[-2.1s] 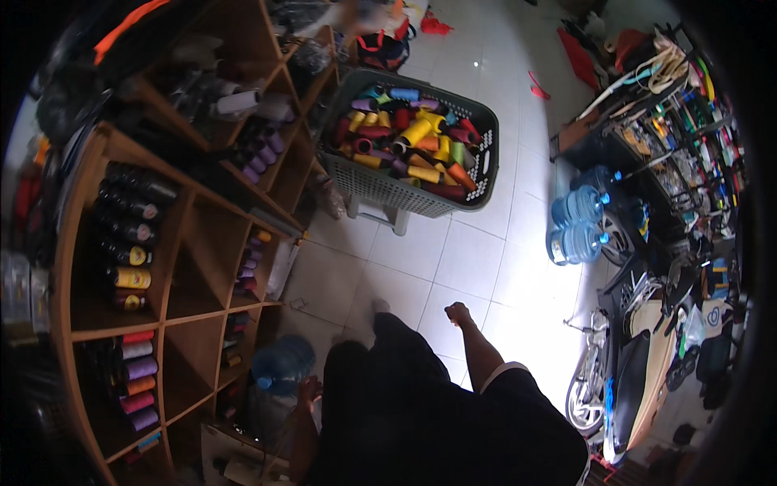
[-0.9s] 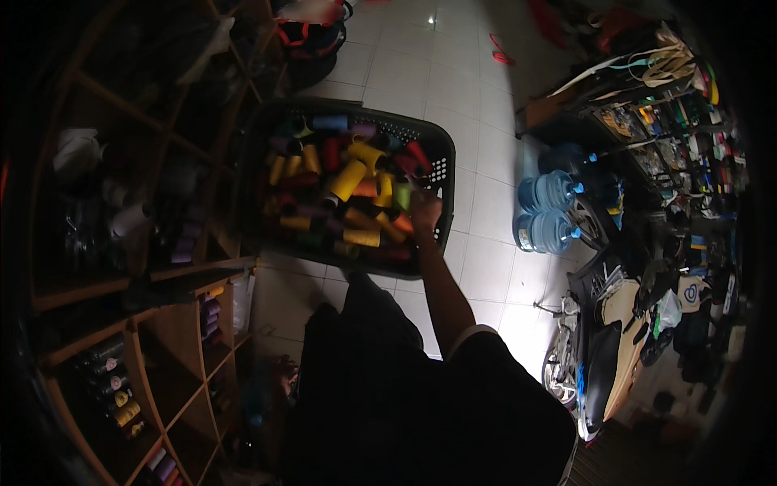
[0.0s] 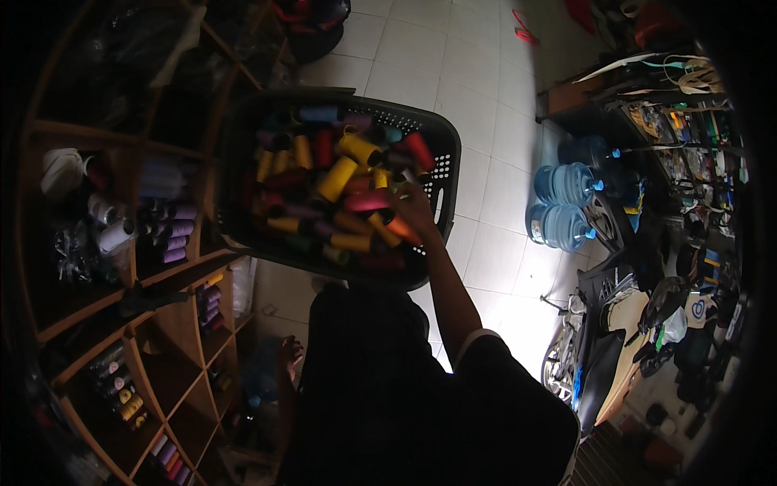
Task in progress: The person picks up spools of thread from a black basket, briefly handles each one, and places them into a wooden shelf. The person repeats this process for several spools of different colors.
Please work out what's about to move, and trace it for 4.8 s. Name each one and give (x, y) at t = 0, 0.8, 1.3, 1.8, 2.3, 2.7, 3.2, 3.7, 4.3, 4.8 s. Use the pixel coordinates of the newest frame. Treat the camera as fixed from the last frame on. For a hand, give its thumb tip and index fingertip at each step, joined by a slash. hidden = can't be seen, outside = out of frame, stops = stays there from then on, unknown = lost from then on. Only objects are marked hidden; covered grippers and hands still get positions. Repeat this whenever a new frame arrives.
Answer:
yellow thread spool: hidden (423, 163) (420, 162) (418, 160) (294, 238) (212, 300) (195, 326) (191, 360) (181, 342) (179, 342)
red thread spool: (419, 151) (398, 176) (380, 231) stops
left hand: (292, 338)/(295, 337) (300, 352)/(301, 348) (288, 345)/(291, 345) (283, 345)/(287, 345) (271, 272)/(259, 228) (223, 302)/(209, 264) (207, 325)/(191, 286) (176, 371)/(191, 303) (198, 341)/(167, 319) (209, 328)/(170, 308)
right hand: (397, 190)/(404, 189) (413, 179)/(415, 175) (399, 200)/(405, 184) (421, 167)/(429, 159) (353, 230)/(339, 210) (278, 323)/(267, 283) (258, 313)/(254, 307) (256, 275)/(253, 266) (249, 354)/(247, 352) (244, 345)/(237, 343)

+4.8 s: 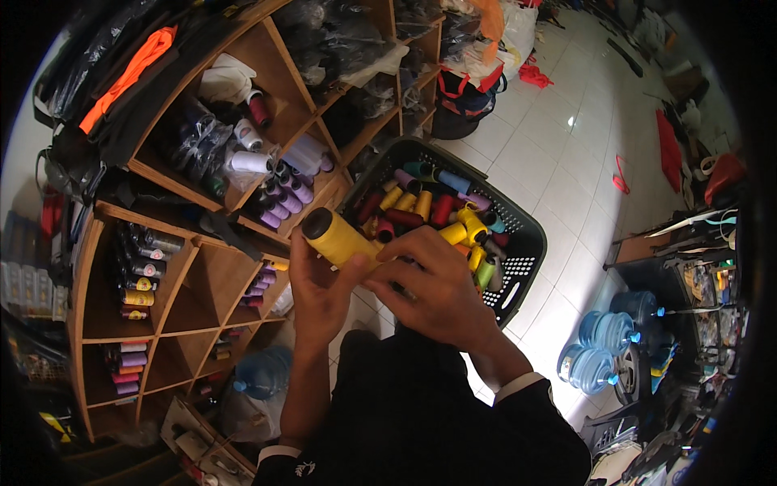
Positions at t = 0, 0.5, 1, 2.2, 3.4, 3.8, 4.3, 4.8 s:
yellow thread spool: (342, 243) (348, 252) (348, 252) (367, 244) (359, 254) (362, 253) (359, 254) (354, 249)
left hand: (363, 255)/(334, 224) (350, 280)/(345, 230) (358, 291)/(346, 236) (375, 280)/(346, 227) (382, 297)/(327, 234) (365, 287)/(341, 234) (356, 288)/(343, 233) (354, 280)/(341, 230)
right hand: (379, 283)/(384, 275) (380, 276)/(386, 269) (382, 280)/(387, 270) (404, 273)/(410, 247) (383, 288)/(390, 275) (381, 282)/(392, 259) (392, 265)/(397, 256) (389, 269)/(392, 255)

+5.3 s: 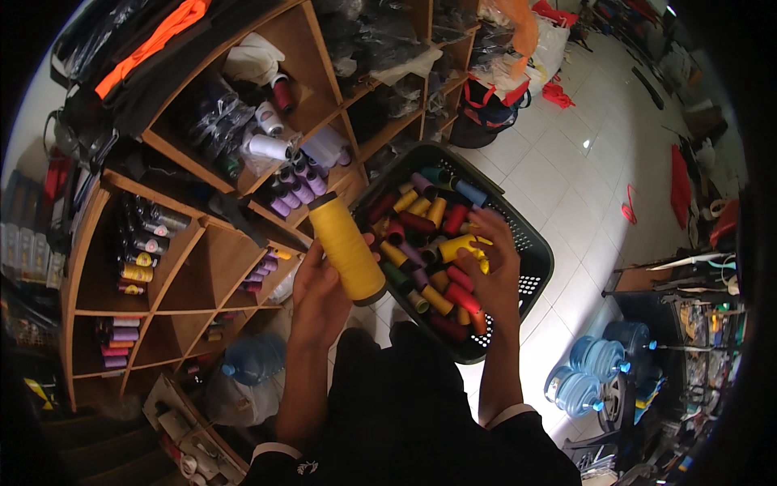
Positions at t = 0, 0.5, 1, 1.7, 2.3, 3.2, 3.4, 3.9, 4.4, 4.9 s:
yellow thread spool: (347, 249) (290, 267) (199, 392) (162, 455) (121, 422) (93, 358) (92, 355) (96, 351) (97, 351) (96, 359)
left hand: (335, 274)/(339, 229) (317, 296)/(285, 260) (226, 398)/(203, 381) (180, 455)/(170, 451) (132, 422)/(126, 422) (106, 361)/(97, 355) (104, 358)/(97, 351) (106, 356)/(102, 349) (107, 356)/(102, 349) (133, 395)/(134, 391)
right hand: (457, 252)/(468, 220) (319, 297)/(320, 260) (232, 393)/(217, 372) (178, 452)/(168, 444) (132, 417)/(127, 413) (89, 356)/(95, 347) (89, 352)/(96, 345) (94, 343)/(102, 337) (98, 343)/(106, 339) (137, 412)/(135, 396)

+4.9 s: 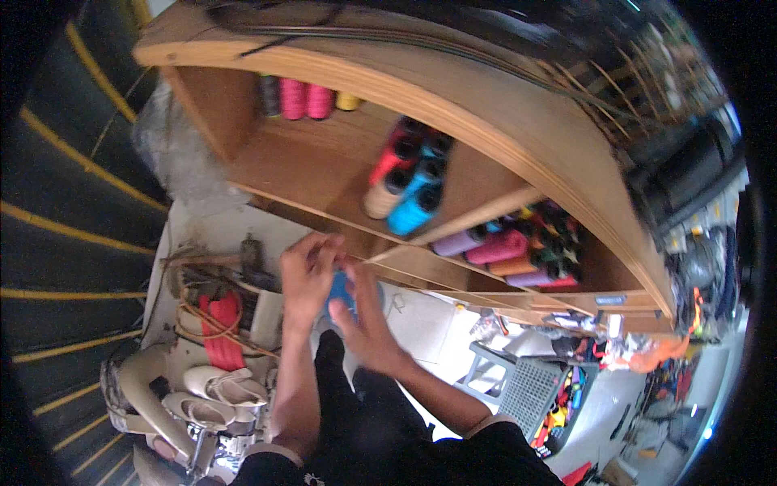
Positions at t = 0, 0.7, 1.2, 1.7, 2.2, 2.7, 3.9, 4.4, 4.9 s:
orange thread spool: hidden (529, 444) (529, 444) (529, 444) (529, 444) (529, 444) (529, 444) (532, 442) (559, 443)
left hand: (329, 247)/(338, 242) (388, 369)/(381, 374) (421, 359)/(416, 358) (487, 355)/(481, 355) (440, 399)/(438, 403) (482, 401)/(477, 400) (480, 401)/(474, 400) (457, 407)/(452, 406) (470, 403)/(465, 402)
right hand: (333, 301)/(344, 262) (449, 431)/(448, 431) (492, 457)/(493, 456) (530, 434)/(537, 436) (533, 426)/(536, 425) (542, 438)/(536, 440) (542, 442)/(538, 443) (522, 437)/(530, 435) (550, 438)/(554, 442)

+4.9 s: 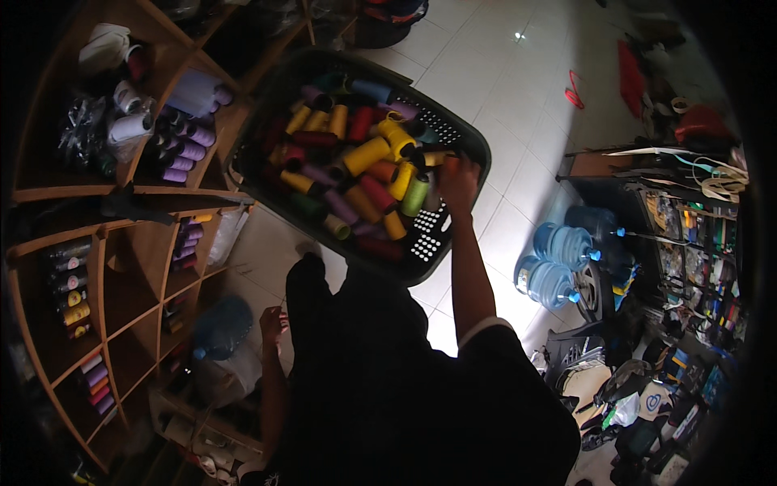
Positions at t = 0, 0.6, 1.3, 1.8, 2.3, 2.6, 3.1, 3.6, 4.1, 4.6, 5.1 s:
yellow thread spool: (297, 182) (297, 182) (297, 182) (302, 187) (289, 181) (248, 208) (192, 231) (187, 235) (187, 247) (178, 255) (178, 230)
left hand: (278, 309)/(281, 309) (287, 333)/(290, 334) (268, 274)/(271, 273) (270, 253)/(275, 253) (278, 245)/(278, 235) (290, 236)/(284, 208) (257, 272)/(234, 230) (230, 289)/(214, 248) (200, 312)/(231, 251) (200, 327)/(227, 241) (244, 284)/(217, 235)
right hand: (445, 165)/(465, 153) (312, 192)/(313, 181) (314, 192)/(313, 171) (325, 197)/(326, 173) (319, 192)/(332, 176) (296, 248)/(309, 211) (272, 254)/(255, 228) (253, 261)/(254, 246) (242, 257)/(247, 226) (251, 229)/(257, 195) (258, 242)/(241, 230)

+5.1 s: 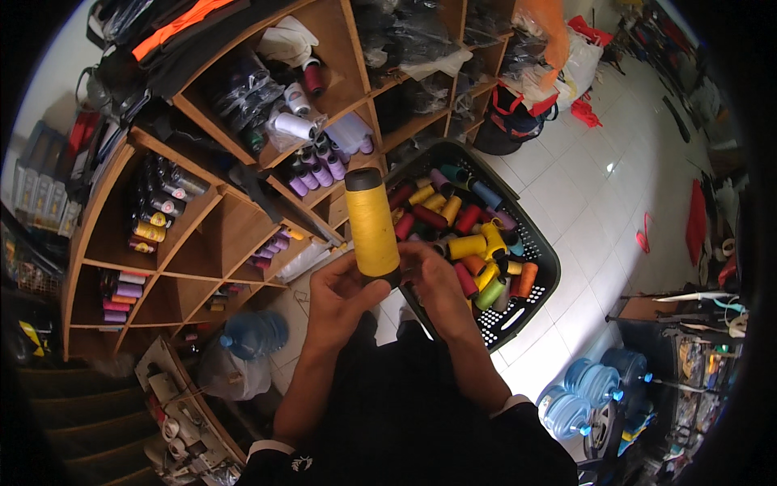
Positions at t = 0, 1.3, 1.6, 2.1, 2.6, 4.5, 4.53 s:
yellow thread spool: (373, 227) (346, 242) (376, 245) (391, 244) (388, 241) (379, 232) (381, 232)
left hand: (387, 288)/(377, 248) (368, 282)/(329, 273) (361, 281)/(335, 270) (368, 288)/(360, 274) (361, 285)/(351, 271) (391, 286)/(354, 262) (391, 286)/(353, 260)
right hand: (413, 265)/(397, 253) (436, 255)/(440, 243) (412, 287)/(407, 265) (390, 282)/(389, 277) (424, 280)/(422, 261) (391, 274)/(406, 261) (393, 273)/(408, 259)

